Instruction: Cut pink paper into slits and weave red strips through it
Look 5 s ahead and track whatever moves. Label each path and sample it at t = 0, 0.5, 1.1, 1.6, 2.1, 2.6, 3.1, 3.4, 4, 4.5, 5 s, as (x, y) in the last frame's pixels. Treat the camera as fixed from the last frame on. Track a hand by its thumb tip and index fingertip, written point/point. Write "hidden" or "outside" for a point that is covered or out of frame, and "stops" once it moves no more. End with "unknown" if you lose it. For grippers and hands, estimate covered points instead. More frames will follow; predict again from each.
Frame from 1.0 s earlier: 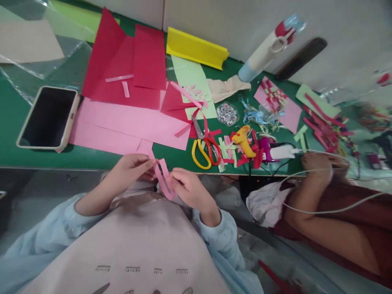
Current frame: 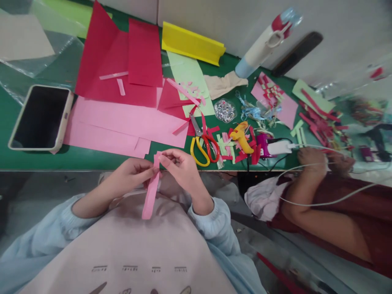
narrow pink paper strip: (152, 187) (148, 186) (146, 181) (139, 188) (143, 177) (146, 176) (147, 176) (147, 175) (156, 167) stops
left hand: (161, 171)/(151, 182) (163, 175)/(155, 184) (163, 168)/(153, 179) (160, 175)/(149, 190) (157, 166)/(150, 179) (158, 166)/(152, 179) (157, 164)/(157, 178) (156, 163)/(159, 178) (162, 171)/(163, 177) (162, 173)/(160, 184) (161, 170)/(155, 185)
right hand: (157, 157)/(159, 159) (156, 152)/(156, 156) (150, 161)/(152, 154) (158, 167)/(154, 162) (157, 158)/(162, 152) (155, 154)/(159, 155) (157, 150)/(166, 154) (156, 150)/(170, 148) (170, 144)/(182, 144) (174, 144)/(185, 145) (174, 145)/(185, 145)

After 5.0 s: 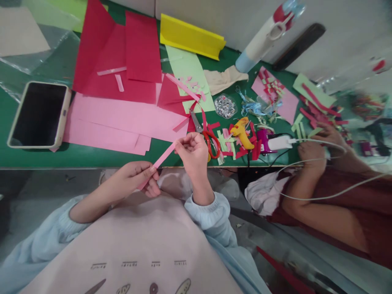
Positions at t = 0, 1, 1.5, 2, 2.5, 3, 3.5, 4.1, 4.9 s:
narrow pink paper strip: (159, 163) (167, 158) (167, 157) (142, 152) (153, 158) (153, 153) (175, 133) (182, 89) (181, 91)
left hand: (163, 166)/(156, 181) (160, 176)/(157, 186) (157, 174)/(156, 180) (123, 161)/(134, 160) (134, 171)/(143, 169) (126, 169)/(135, 168) (141, 128)/(141, 127) (143, 142)/(146, 142) (128, 146)/(130, 130)
right hand: (175, 141)/(186, 141) (184, 137)/(195, 139) (185, 137)/(197, 138) (195, 147)/(196, 151) (151, 155)/(148, 169) (173, 139)/(171, 145) (193, 133)/(195, 135) (197, 93)/(197, 96) (187, 136)/(185, 132)

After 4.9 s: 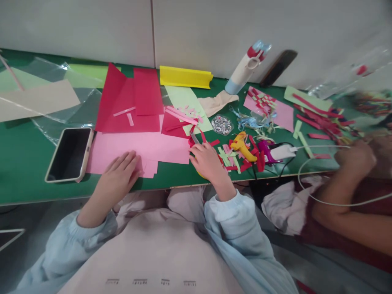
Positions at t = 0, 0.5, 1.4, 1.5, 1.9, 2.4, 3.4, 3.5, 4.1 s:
long pink paper sheet: (146, 148) (144, 157) (142, 165) (141, 165) (141, 170) (139, 172) (137, 169) stops
left hand: (138, 172)/(140, 157) (140, 186)/(145, 174) (125, 208)/(133, 206) (124, 210)/(131, 207) (125, 216)/(128, 210) (114, 198)/(119, 191) (121, 205)/(118, 188) (121, 206)/(117, 188) (116, 204)/(113, 185)
right hand: (190, 156)/(189, 153) (190, 163)/(186, 157) (148, 186)/(146, 175) (138, 190)/(137, 175) (134, 193)/(136, 182) (132, 190)/(136, 185) (128, 181)/(134, 184) stops

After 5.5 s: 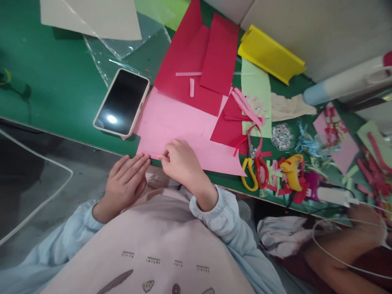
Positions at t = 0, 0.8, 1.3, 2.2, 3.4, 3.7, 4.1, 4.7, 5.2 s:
left hand: (143, 174)/(154, 161) (142, 175)/(153, 162) (142, 174)/(153, 160) (149, 174)/(156, 158) (161, 177)/(170, 160) (167, 179)/(174, 161) (171, 178)/(179, 163) (168, 179)/(181, 163) (171, 178)/(185, 164)
right hand: (161, 155)/(164, 158) (160, 154)/(164, 160) (161, 153)/(165, 159) (161, 154)/(167, 159) (182, 160)/(187, 165) (182, 160)/(188, 166) (182, 160)/(187, 165) (196, 162)/(200, 167) (196, 162)/(199, 166)

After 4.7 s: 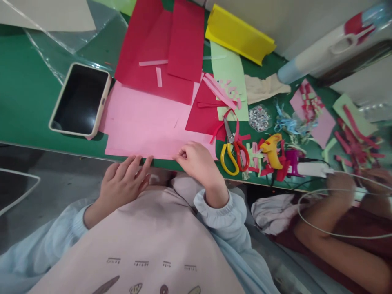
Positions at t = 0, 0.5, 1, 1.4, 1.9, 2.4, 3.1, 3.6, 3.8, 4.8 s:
left hand: (147, 175)/(154, 158) (149, 174)/(158, 158) (151, 176)/(161, 158) (155, 175)/(164, 157) (158, 174)/(162, 158) (159, 173)/(166, 159) (170, 180)/(180, 162) (173, 177)/(187, 163) (171, 176)/(188, 164) (180, 180)/(193, 164)
right hand: (174, 155)/(179, 159) (173, 155)/(178, 159) (173, 155)/(177, 157) (170, 156)/(173, 159) (179, 159)/(184, 164) (180, 159)/(184, 164) (192, 162)/(195, 166) (193, 161)/(196, 167) (193, 161)/(196, 167) (201, 163)/(204, 167)

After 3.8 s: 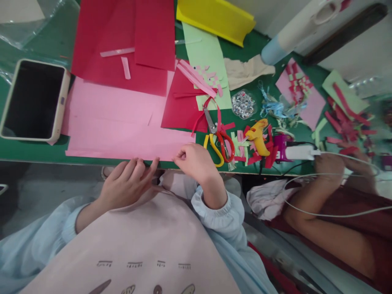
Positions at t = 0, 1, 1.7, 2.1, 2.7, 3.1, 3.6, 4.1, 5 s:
left hand: (151, 175)/(164, 160) (160, 178)/(169, 160) (163, 177)/(172, 162) (159, 176)/(172, 164) (169, 181)/(182, 166) (169, 181)/(182, 165) (170, 181)/(182, 165) (167, 179)/(179, 162) (162, 177)/(178, 165)
right hand: (173, 157)/(177, 162) (183, 157)/(187, 161) (181, 158)/(185, 160) (188, 161)/(192, 164) (188, 161)/(191, 163) (190, 161)/(197, 165) (191, 181)/(183, 162) (196, 182)/(188, 163) (193, 182)/(184, 163)

